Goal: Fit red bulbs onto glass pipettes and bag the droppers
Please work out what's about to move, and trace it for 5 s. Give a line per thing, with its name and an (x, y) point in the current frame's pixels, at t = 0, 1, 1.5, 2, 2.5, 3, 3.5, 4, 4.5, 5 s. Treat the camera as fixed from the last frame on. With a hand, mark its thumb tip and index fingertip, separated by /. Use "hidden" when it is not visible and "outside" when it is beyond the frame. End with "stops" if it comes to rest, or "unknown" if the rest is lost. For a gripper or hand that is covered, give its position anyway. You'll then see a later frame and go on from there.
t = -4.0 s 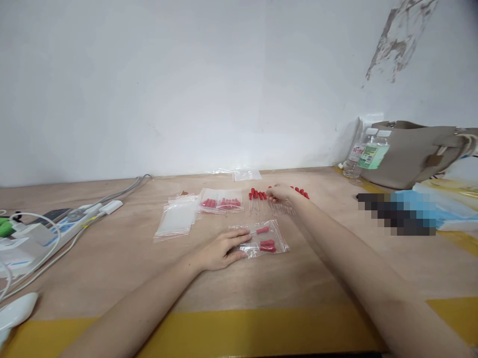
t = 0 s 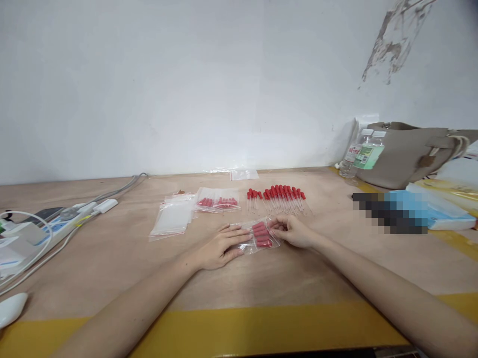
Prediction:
clear zip bag: (254, 236) (247, 218) (227, 224) (225, 193) (230, 198) stops
clear zip bag: (173, 218) (173, 218) (173, 218) (173, 218) (182, 208) (179, 209) (201, 209) (255, 252) (261, 247) (257, 247)
glass dropper with red bulb: hidden hidden hidden hidden hidden (258, 200) (272, 207) (294, 214) (292, 215) (276, 227)
left hand: (243, 252)/(254, 237) (228, 221)/(225, 210) (229, 218)/(227, 215) (231, 192)/(231, 186) (193, 206)/(181, 200) (178, 217)/(174, 219) (196, 214)/(199, 209) (244, 244)/(264, 251) (252, 276)/(267, 255) (250, 255)/(262, 237)
right hand: (270, 232)/(268, 230) (268, 211)/(265, 208) (248, 242)/(252, 240) (270, 242)/(270, 240) (264, 230)/(267, 228) (253, 201)/(256, 192) (271, 206)/(276, 188) (291, 212)/(296, 198) (294, 208)/(303, 206) (280, 223)/(286, 220)

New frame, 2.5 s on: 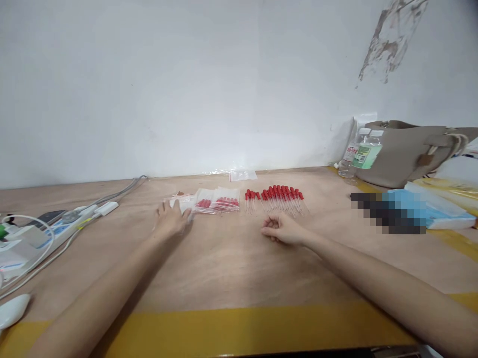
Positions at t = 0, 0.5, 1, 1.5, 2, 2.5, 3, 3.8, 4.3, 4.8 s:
clear zip bag: (178, 211) (176, 211) (193, 212) (245, 254) (254, 249) (248, 249) (249, 245) (256, 243) (258, 243) (254, 242)
glass dropper with red bulb: hidden (255, 201) (269, 208) (291, 215) (289, 216) (272, 227) (261, 243) (259, 249) stops
left hand: (191, 208)/(180, 201) (177, 219)/(174, 221) (193, 216)/(197, 211) (241, 245)/(260, 252) (248, 277)/(263, 256) (246, 256)/(258, 238) (251, 260)/(261, 236) (245, 262)/(255, 242) (244, 258)/(256, 246) (243, 264)/(256, 246)
right hand: (261, 230)/(264, 229) (251, 202)/(254, 193) (269, 207)/(273, 189) (288, 212)/(293, 198) (291, 209)/(300, 206) (277, 223)/(283, 221) (270, 243)/(272, 238) (275, 244)/(267, 238) (269, 205)/(267, 205) (255, 200)/(257, 192)

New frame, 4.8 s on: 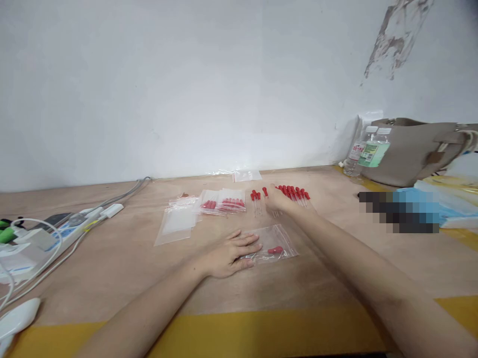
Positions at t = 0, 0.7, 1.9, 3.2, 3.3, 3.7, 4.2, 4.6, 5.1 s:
glass dropper with red bulb: (266, 199) (281, 233) (268, 247) stops
glass dropper with red bulb: (253, 203) (253, 203) (253, 201) (298, 219) (295, 222) (280, 234) (271, 242) stops
left hand: (253, 265)/(264, 247) (254, 264)/(261, 234) (255, 263)/(262, 243) (253, 258)/(262, 242) (253, 259)/(263, 242) (255, 261)/(261, 232) (255, 260)/(260, 232) (254, 260)/(262, 238) (254, 262)/(262, 241)
right hand: (261, 200)/(262, 192) (292, 224)/(296, 221) (251, 202)/(251, 199) (295, 213)/(303, 209) (296, 214)/(302, 214) (286, 236)/(283, 232) (286, 237)/(282, 235) (280, 211)/(282, 212) (265, 200)/(266, 190)

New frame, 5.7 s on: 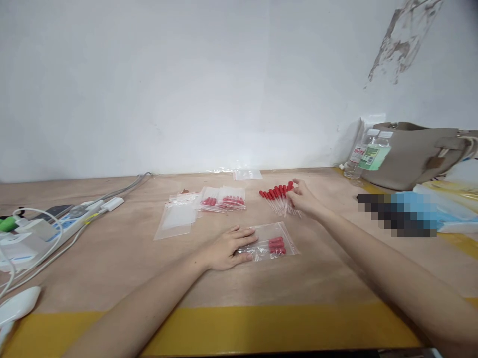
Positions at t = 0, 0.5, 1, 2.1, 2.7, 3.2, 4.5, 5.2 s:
clear zip bag: (269, 242) (267, 241) (268, 239) (268, 240) (268, 240) (268, 241) (266, 241) (271, 213)
glass dropper with red bulb: (288, 200) (284, 224) (268, 236) (261, 233) (261, 233) (261, 233) hidden hidden
glass dropper with red bulb: hidden hidden hidden (274, 199) (298, 214) (281, 227) (263, 235) hidden
right hand: (287, 196)/(288, 185) (293, 219)/(298, 216) (280, 234)/(277, 233) (272, 198)/(274, 197) (294, 211)/(304, 203) (286, 226)/(289, 224) (281, 220)/(282, 221) (287, 203)/(281, 203)

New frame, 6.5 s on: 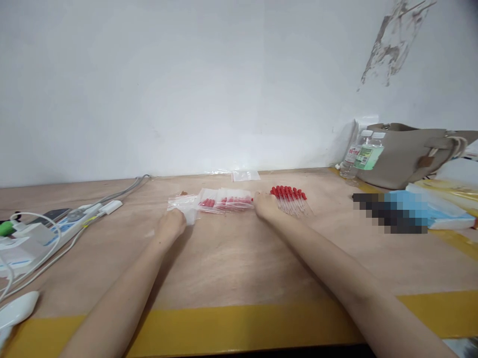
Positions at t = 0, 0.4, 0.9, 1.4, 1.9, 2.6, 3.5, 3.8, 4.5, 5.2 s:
clear zip bag: (183, 209) (216, 207) (266, 241) (266, 241) (267, 240) (265, 237) (265, 241) (262, 240) (267, 240) (268, 242)
glass dropper with red bulb: (258, 201) (277, 191) (300, 218) (299, 220) (291, 223) (281, 239) (270, 245) (264, 245) (265, 248) (267, 251)
left hand: (182, 217)/(180, 219) (222, 224)/(228, 211) (254, 260)/(263, 244) (252, 256)/(262, 241) (254, 256)/(261, 236) (255, 256)/(261, 236) (256, 256)/(262, 239) (255, 257)/(260, 235) (249, 255)/(246, 252) (248, 256)/(256, 249)
right hand: (256, 201)/(255, 200) (284, 195)/(281, 194) (291, 218)/(304, 205) (297, 213)/(307, 209) (293, 218)/(297, 215) (290, 241)/(294, 236) (282, 245)/(278, 247) (280, 239)/(281, 239) (281, 242)/(286, 246) (283, 231)/(294, 236)

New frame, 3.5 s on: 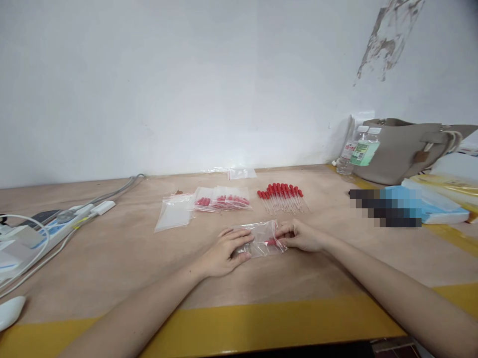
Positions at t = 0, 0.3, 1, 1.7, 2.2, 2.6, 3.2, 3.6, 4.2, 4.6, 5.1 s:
glass dropper with red bulb: hidden hidden hidden (268, 200) (267, 199) (273, 207) (284, 222) (276, 237) (260, 243) stops
glass dropper with red bulb: hidden hidden (259, 201) (259, 201) (259, 201) (259, 201) (259, 201) (259, 201) (259, 201) (257, 201) (286, 210)
left hand: (251, 255)/(257, 238) (250, 256)/(255, 234) (244, 255)/(241, 251) (243, 256)/(251, 248) (241, 254)/(253, 247) (241, 255)/(253, 247) (242, 253)/(252, 234) (245, 256)/(252, 232) (247, 256)/(253, 232) (246, 256)/(253, 238) (246, 257)/(252, 239)
right hand: (277, 244)/(273, 245) (275, 237)/(277, 238) (276, 241)/(282, 244) (279, 229)/(290, 234) (263, 203)/(264, 199) unknown

